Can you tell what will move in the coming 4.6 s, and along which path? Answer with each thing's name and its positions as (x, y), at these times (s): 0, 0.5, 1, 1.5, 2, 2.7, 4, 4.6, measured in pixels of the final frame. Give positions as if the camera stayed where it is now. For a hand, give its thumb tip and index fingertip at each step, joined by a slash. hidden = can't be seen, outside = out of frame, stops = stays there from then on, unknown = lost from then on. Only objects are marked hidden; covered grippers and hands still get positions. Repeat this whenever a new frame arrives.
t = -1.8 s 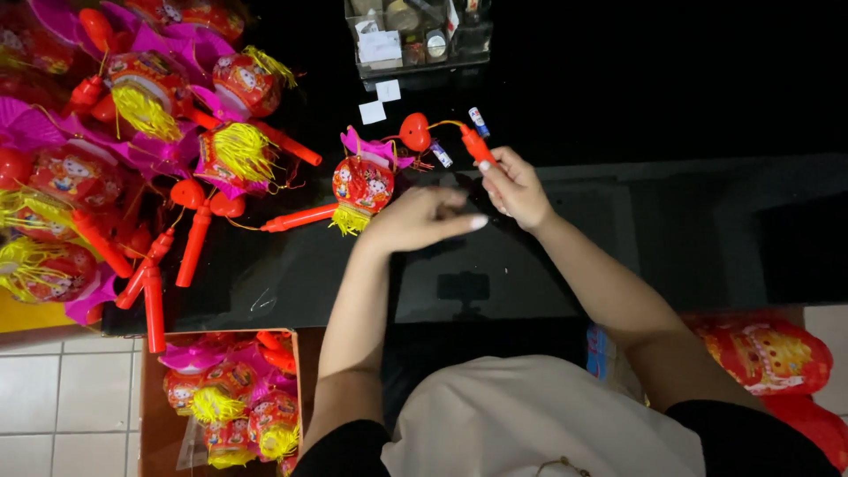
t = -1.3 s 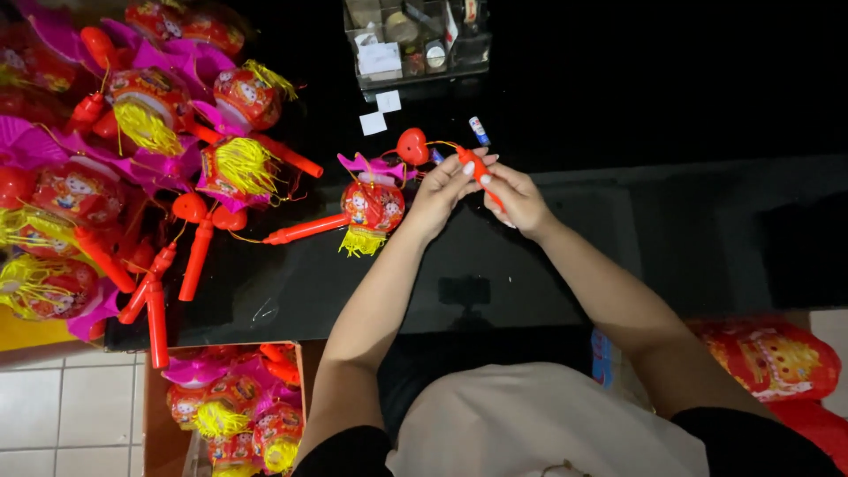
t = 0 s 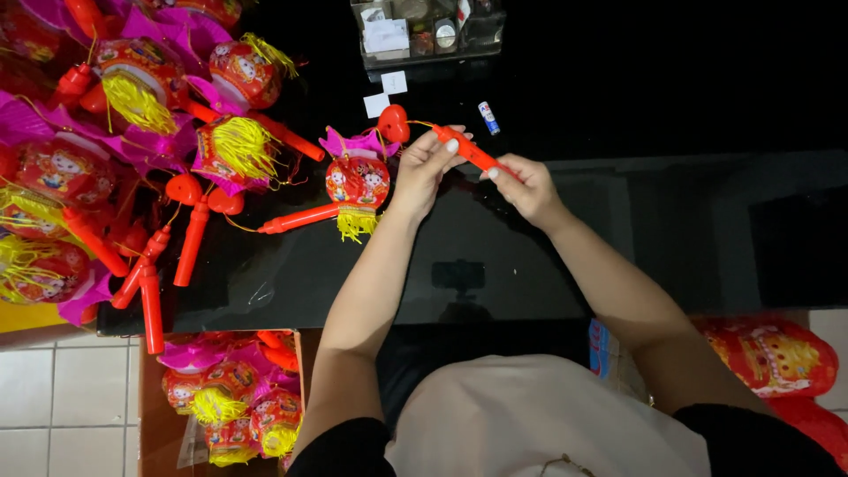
red tube lantern handle: (482, 159) (483, 152) (486, 146) (483, 149) (481, 152) (484, 161) (492, 154) (464, 149)
left hand: (457, 143)/(460, 125) (448, 135)/(451, 121) (449, 136)/(451, 123) (449, 134)/(450, 121) (449, 133)/(449, 121) (453, 134)/(453, 124) (440, 128)/(446, 128) (458, 145)/(437, 135)
right hand: (490, 173)/(485, 178) (499, 162)/(502, 175) (517, 148)/(507, 167) (506, 154)/(498, 158) (500, 158)/(493, 152) (484, 172)/(484, 160) (493, 163)/(499, 148) (469, 167)/(468, 140)

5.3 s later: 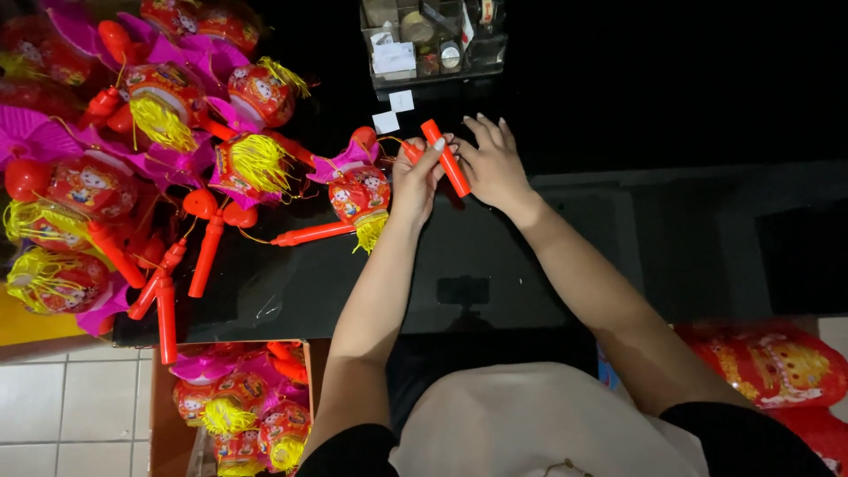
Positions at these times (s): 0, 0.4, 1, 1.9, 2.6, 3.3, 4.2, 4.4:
red tube lantern handle: (445, 158) (447, 160) (449, 166) (451, 168) (465, 174) stops
blue and white battery: hidden hidden (478, 152) (499, 141) (505, 141) hidden hidden hidden
blue and white battery: hidden hidden hidden (514, 167) (520, 169) (513, 169) (496, 132) (494, 132)
left hand: (440, 144)/(425, 144) (440, 144)/(427, 147) (451, 149)/(437, 150) (456, 153)/(444, 157) (473, 169)/(452, 165) (471, 167)/(452, 164) (472, 159)/(457, 165) (473, 159)/(455, 164)
right hand: (458, 159)/(453, 144) (462, 163)/(456, 159) (482, 139)/(482, 130) (494, 128)/(482, 122) (489, 149)/(485, 142) (489, 136)/(476, 130) (499, 123)/(503, 105) (496, 124)/(499, 109)

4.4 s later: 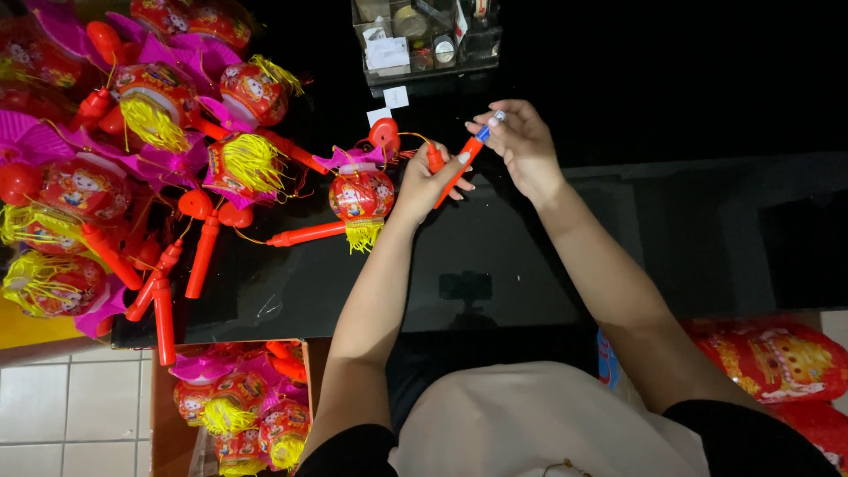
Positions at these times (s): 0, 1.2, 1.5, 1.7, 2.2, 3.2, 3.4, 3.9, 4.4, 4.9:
red tube lantern handle: (457, 171) (474, 150) (488, 173) (476, 171) (476, 168) (476, 172) (478, 172) (472, 171) (475, 176) (483, 183)
blue and white battery: (489, 127) (485, 113) (468, 140) (464, 142) (454, 148) hidden hidden hidden hidden hidden
left hand: (467, 156)/(449, 161) (440, 146)/(443, 147) (432, 136)/(437, 136) (451, 142)/(446, 140) (446, 142)/(448, 132) (461, 150)/(449, 135) (461, 152)/(450, 133) stops
right hand: (490, 120)/(494, 104) (485, 129)/(479, 123) (481, 159)/(480, 149) (467, 180)/(469, 155) (468, 174)/(467, 152) (462, 180)/(471, 157) (465, 176)/(467, 159) (467, 172)/(470, 159) (475, 165)/(466, 156) (478, 164)/(463, 166)

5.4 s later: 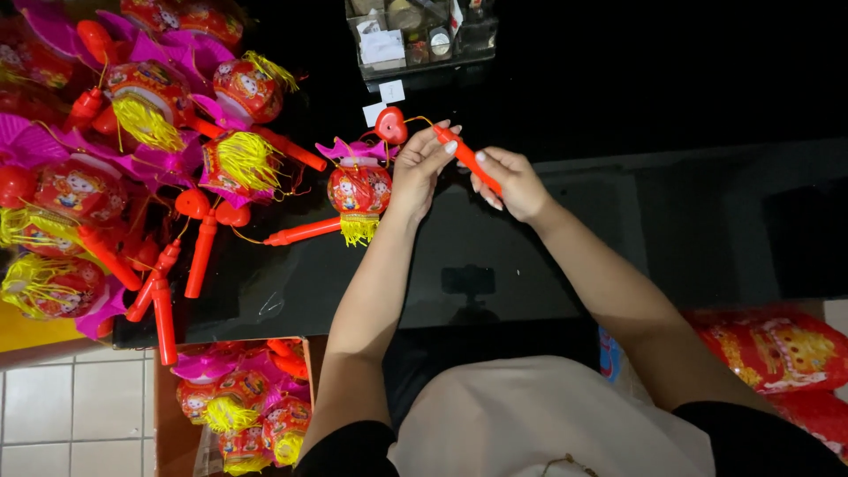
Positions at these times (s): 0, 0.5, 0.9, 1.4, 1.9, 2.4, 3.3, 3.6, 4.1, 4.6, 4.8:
red tube lantern handle: (480, 170) (479, 171) (479, 176) (487, 181) stops
left hand: (457, 146)/(448, 122) (460, 149)/(451, 125) (462, 150)/(452, 127) (464, 152)/(460, 128) (464, 154)/(459, 133) (464, 152)/(461, 132) (467, 154)/(462, 141) stops

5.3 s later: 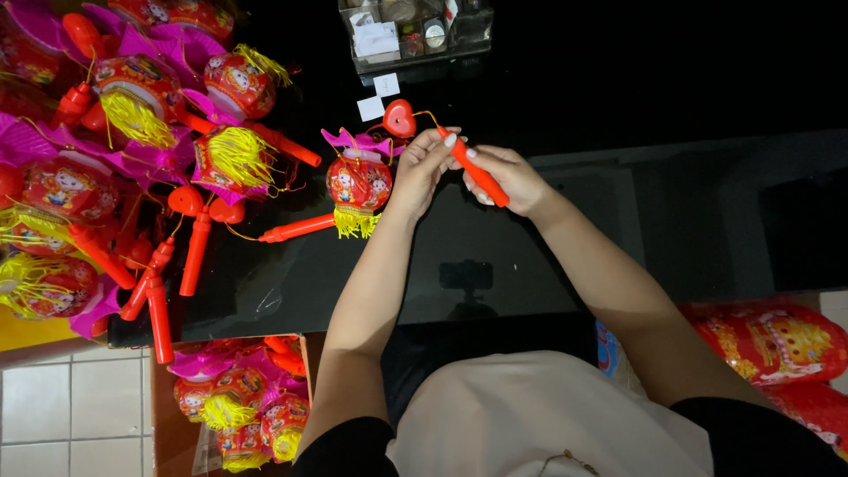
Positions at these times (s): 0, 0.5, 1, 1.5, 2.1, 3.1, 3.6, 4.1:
left hand: (453, 138)/(459, 133) (456, 142)/(460, 131) (459, 146)/(460, 128) (458, 148)/(459, 131) (462, 151)/(464, 134) (462, 150)/(463, 134) (462, 151)/(461, 135) (476, 166)/(458, 119)

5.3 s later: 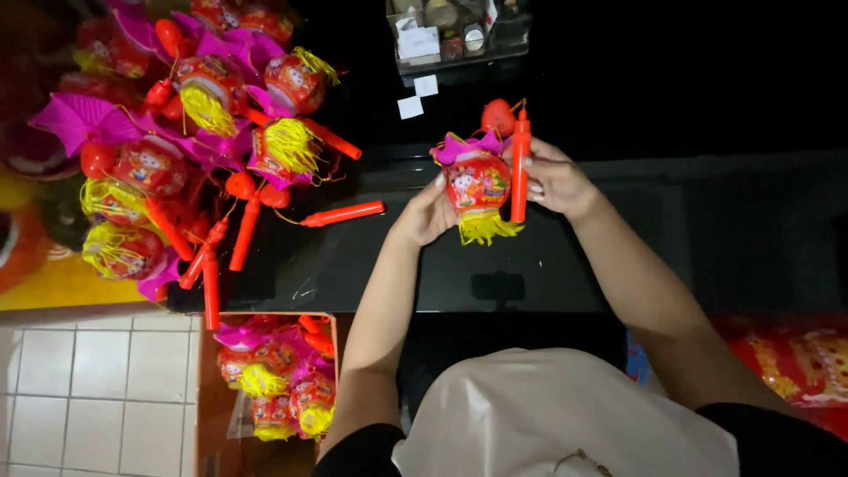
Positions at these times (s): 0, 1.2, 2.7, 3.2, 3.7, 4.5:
red toy lantern with pink top and yellow tassel: (478, 182) (488, 224) (414, 167) (413, 162) stops
red tube lantern handle: (519, 175) (532, 205) (536, 196) (515, 168) stops
left hand: (444, 189)/(460, 164) (478, 237)/(483, 219) (514, 172)/(527, 155) (493, 157)/(502, 142) (486, 155)/(493, 135) (482, 150)/(491, 134)
right hand: (522, 163)/(507, 156) (543, 235)/(519, 227) (523, 183)/(517, 189) (522, 172)/(520, 188) (533, 167)/(526, 184) (525, 172)/(535, 167)

